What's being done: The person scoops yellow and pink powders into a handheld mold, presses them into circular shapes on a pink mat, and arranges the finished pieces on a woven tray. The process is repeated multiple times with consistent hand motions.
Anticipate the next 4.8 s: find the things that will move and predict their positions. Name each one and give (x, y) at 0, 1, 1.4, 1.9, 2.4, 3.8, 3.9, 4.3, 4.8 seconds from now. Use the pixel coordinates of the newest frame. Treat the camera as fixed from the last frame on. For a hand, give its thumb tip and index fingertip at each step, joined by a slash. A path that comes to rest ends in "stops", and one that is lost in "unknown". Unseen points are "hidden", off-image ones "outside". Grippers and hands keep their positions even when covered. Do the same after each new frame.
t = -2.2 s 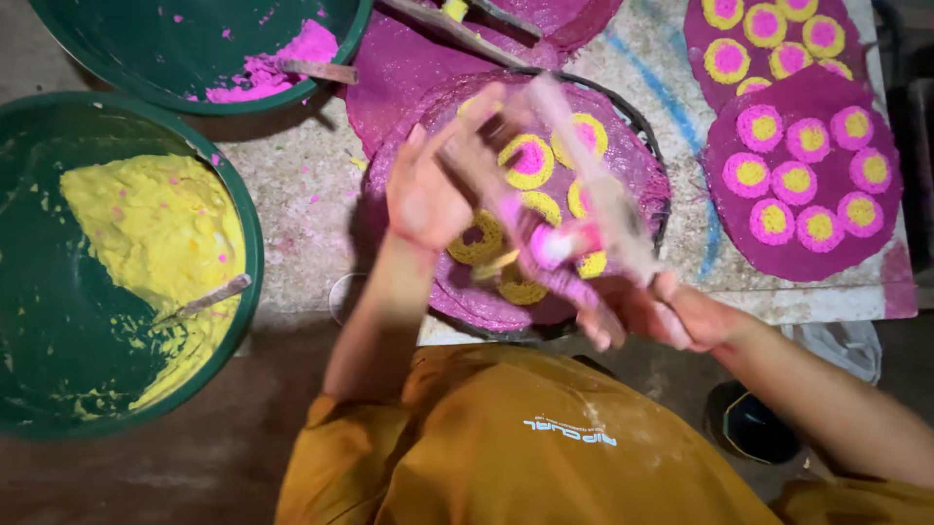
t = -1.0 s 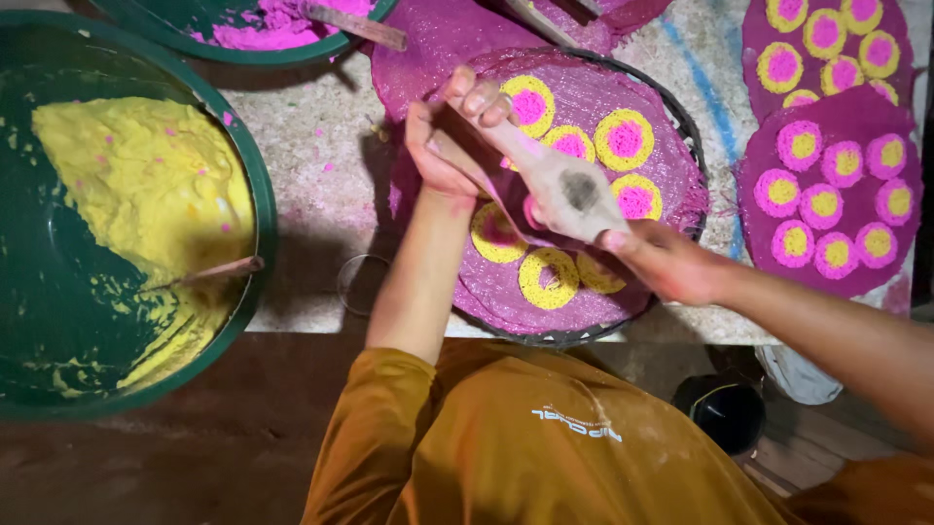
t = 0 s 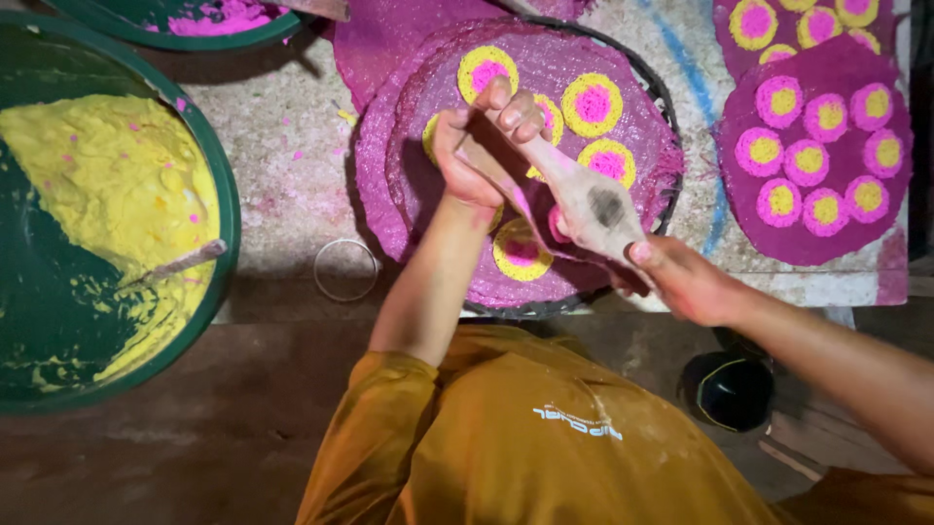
wooden dough press with brass barrel and pink dough: (591, 214) (604, 182) (638, 201) (630, 203) (677, 81) (621, 97) stops
round pink mat with nine yellow-rimmed dough discs: (533, 163) (533, 163) (533, 163) (533, 163) (533, 163) (498, 190) (495, 193) (507, 197) (738, 251)
left hand: (466, 109)/(497, 105) (490, 60)/(518, 52) (540, 88)/(560, 95) (546, 71)/(592, 76) (379, 225)/(379, 195) (406, 216)/(416, 179) (400, 219)/(408, 183) (424, 224)/(436, 180) (748, 218)/(786, 199)
right hand: (645, 241)/(613, 274) (649, 203)/(604, 226) (690, 229)/(666, 273) (685, 236)/(643, 263) (693, 130)/(718, 127) (621, 157)/(623, 152) (616, 162)/(622, 156) (684, 179)/(691, 175) outside

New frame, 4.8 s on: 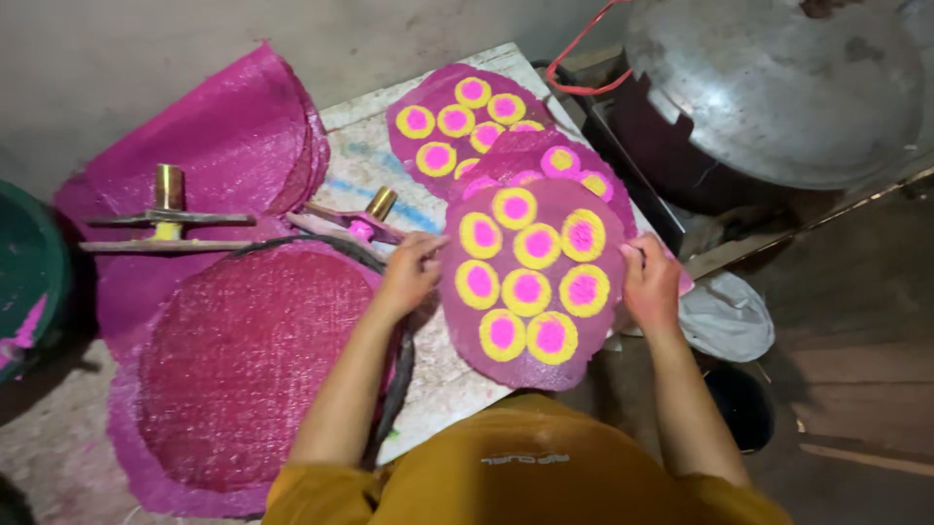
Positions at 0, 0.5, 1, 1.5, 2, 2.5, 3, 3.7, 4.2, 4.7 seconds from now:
wooden dough press with brass barrel and pink dough: (362, 229) (362, 229) (385, 210) (387, 186) (251, 383) (205, 391) (210, 367) (212, 358) (249, 318) (320, 282)
round pink mat with nine yellow-rimmed dough discs: (533, 277) (560, 268) (580, 238) stops
white ring mold: (173, 522) (173, 522) (173, 522) (150, 479) (103, 465) (103, 465) (103, 465) (103, 465) (141, 447) (107, 408)
left hand: (434, 266)/(448, 238) (366, 305)/(363, 277) outside (111, 515)/(103, 512) outside outside outside outside (217, 450)/(131, 411) (165, 416)/(62, 375)
right hand: (626, 246)/(631, 243) (501, 265)/(505, 236) (404, 244)/(407, 220) (355, 284)/(348, 263) (226, 382)/(264, 423) (139, 414)/(226, 411) (125, 405)/(174, 380) (151, 387)/(187, 363) (192, 381)/(216, 376) (274, 364)/(284, 355)

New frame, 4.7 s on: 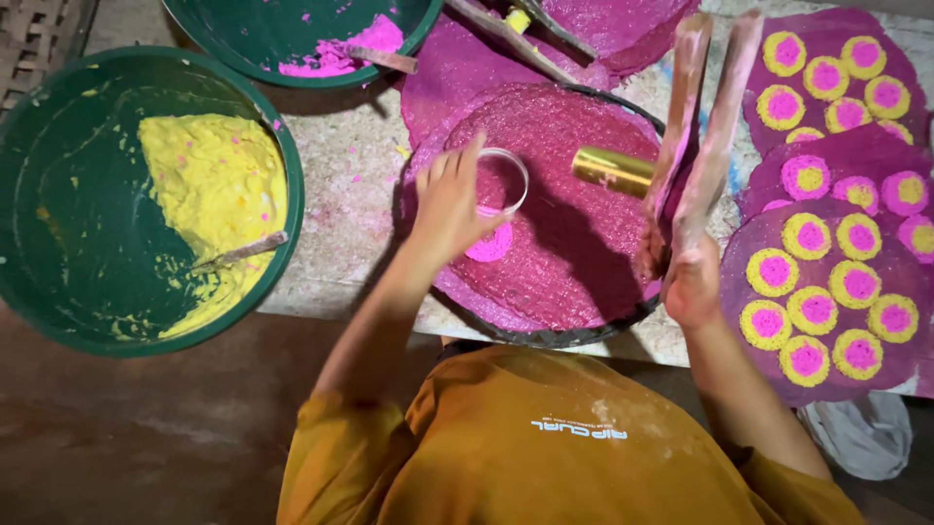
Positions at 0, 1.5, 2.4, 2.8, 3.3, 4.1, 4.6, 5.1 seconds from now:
wooden dough press with brass barrel and pink dough: (686, 190) (410, 150) outside outside outside (326, 126) (345, 163) (359, 165)
white ring mold: (496, 182) (525, 151) stops
wooden spatula with pink dough: (382, 58) (382, 58) (377, 17) (383, 43) (363, 49) (459, 99) (497, 176) (521, 189)
left hand: (514, 219)/(479, 126) (401, 230)/(422, 230) outside outside outside (345, 133)/(345, 98) (368, 168)/(370, 131) (380, 153)/(377, 108)
right hand: (695, 259)/(655, 243) outside (398, 37)/(396, 23) (407, 58)/(405, 55) (393, 62)/(374, 64) (398, 145)/(370, 116) (432, 204)/(410, 176) (443, 207)/(432, 181)

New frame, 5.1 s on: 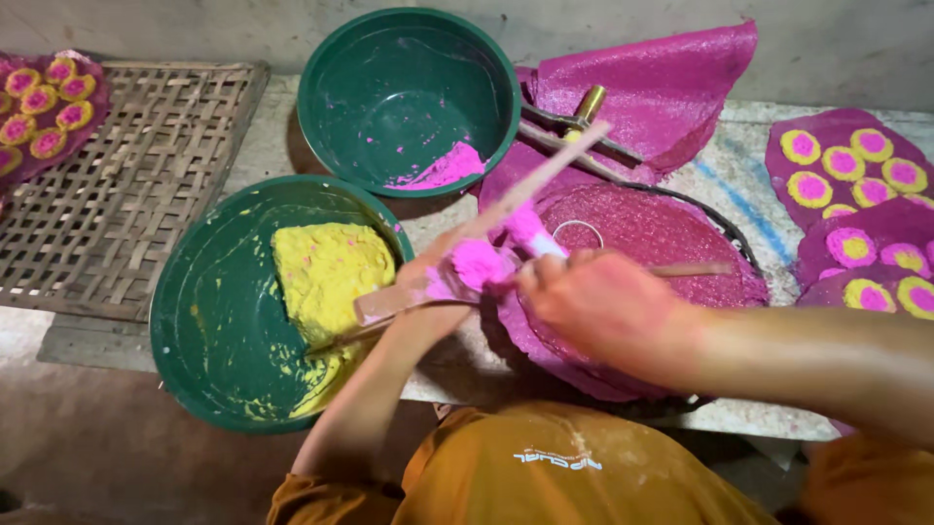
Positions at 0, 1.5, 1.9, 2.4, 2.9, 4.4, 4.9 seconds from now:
wooden dough press with brass barrel and pink dough: (467, 265) (385, 193) (369, 166) (603, 297) (636, 365) (725, 334) (652, 315)
white ring mold: (578, 241) (578, 241) (578, 241) (578, 241) (578, 241) (576, 318) (581, 301)
wooden spatula with pink dough: (635, 273) (465, 241) (491, 167) (510, 168) stops
left hand: (487, 255)/(480, 220) (411, 191)/(372, 142) (390, 207)/(395, 196) (562, 351)/(565, 306) (626, 395)/(648, 369) (574, 351)/(572, 343) (542, 239)/(568, 228)
right hand: (561, 292)/(549, 273) (488, 264)/(474, 234) (502, 157)/(517, 155) (730, 261)/(704, 170) (674, 396)/(686, 310) (718, 410)/(693, 369) (706, 335)/(665, 386)

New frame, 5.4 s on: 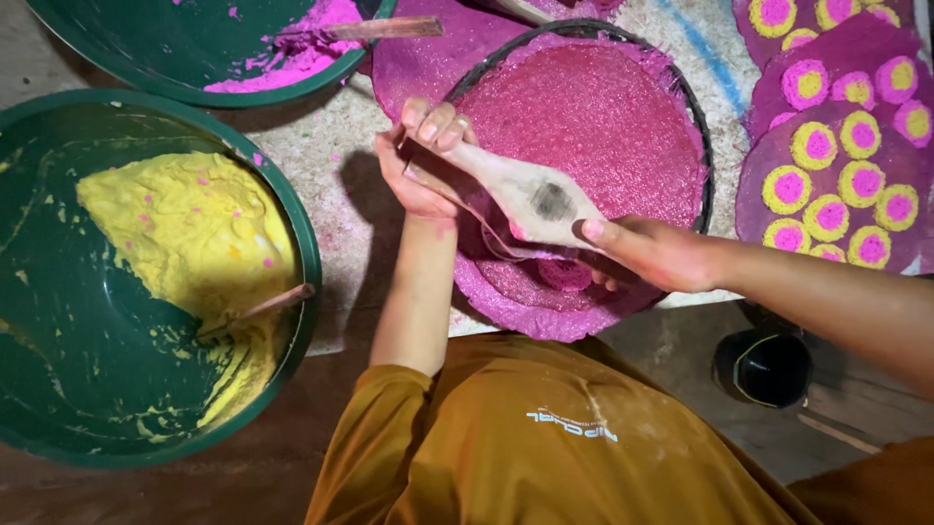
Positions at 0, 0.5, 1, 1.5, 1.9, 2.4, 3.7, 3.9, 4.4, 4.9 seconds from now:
wooden dough press with brass barrel and pink dough: (540, 207) (550, 189) (554, 196) (587, 182) (644, 181) (705, 222) (560, 223) (542, 180) (529, 186) (507, 184)
white ring mold: (508, 236) (508, 236) (508, 236) (512, 227) (512, 228) (508, 177) (497, 211) stops
left hand: (385, 135)/(410, 133) (401, 112)/(428, 110) (423, 128)/(441, 127) (480, 158)/(519, 180) (504, 242)/(474, 161) (517, 220)/(476, 124) (397, 114)/(467, 113) (369, 105)/(418, 123) (374, 123)/(413, 145) (338, 107)/(386, 134)
right hand: (594, 222)/(597, 279) (589, 213)/(602, 242) (597, 209)/(615, 258) (633, 210)/(624, 241) (682, 228)/(628, 217) (718, 289)/(665, 253) (612, 222)/(595, 272) (588, 186)/(609, 240) (568, 194)/(579, 209) (542, 198)/(541, 197)

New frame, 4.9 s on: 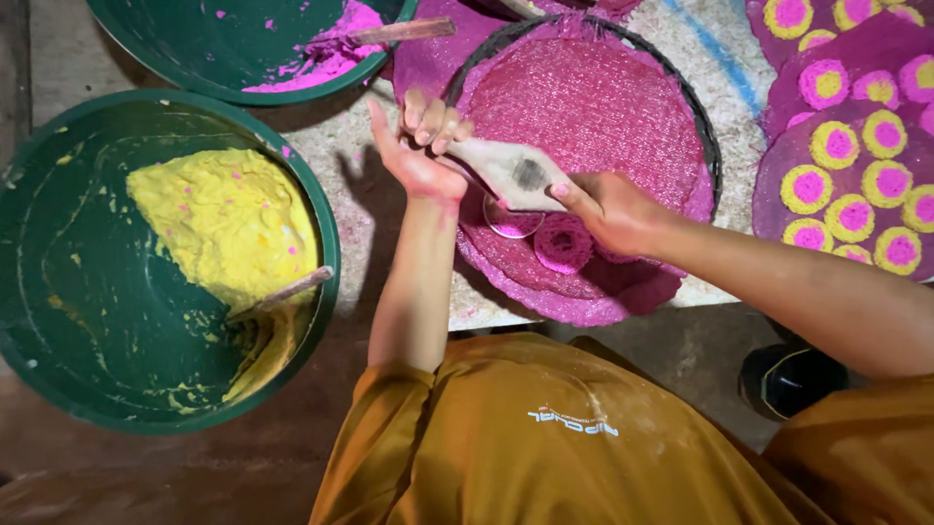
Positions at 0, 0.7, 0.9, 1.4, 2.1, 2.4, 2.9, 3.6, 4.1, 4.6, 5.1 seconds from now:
wooden dough press with brass barrel and pink dough: (521, 176) (558, 151) (576, 127) (669, 157) (616, 206) (552, 199) outside outside outside (352, 264) (406, 379)
white ring mold: (514, 210) (508, 204) (513, 200) (513, 203) (534, 111) stops
left hand: (366, 104)/(409, 128) (459, 113)/(509, 140) (477, 138)/(487, 132) (520, 238)/(495, 146) (600, 330)/(624, 239) (535, 348)/(539, 257) outside outside (269, 0)/outside (338, 245)/(359, 211) (352, 408)/(372, 360)
right hand: (555, 188)/(555, 192) (599, 163)/(593, 160) (613, 147)/(606, 161) (704, 211)/(651, 218) (625, 236)/(611, 308) (571, 248)/(575, 303) outside/(395, 44) outside outside (384, 300)/(360, 209) (460, 361)/(475, 335)

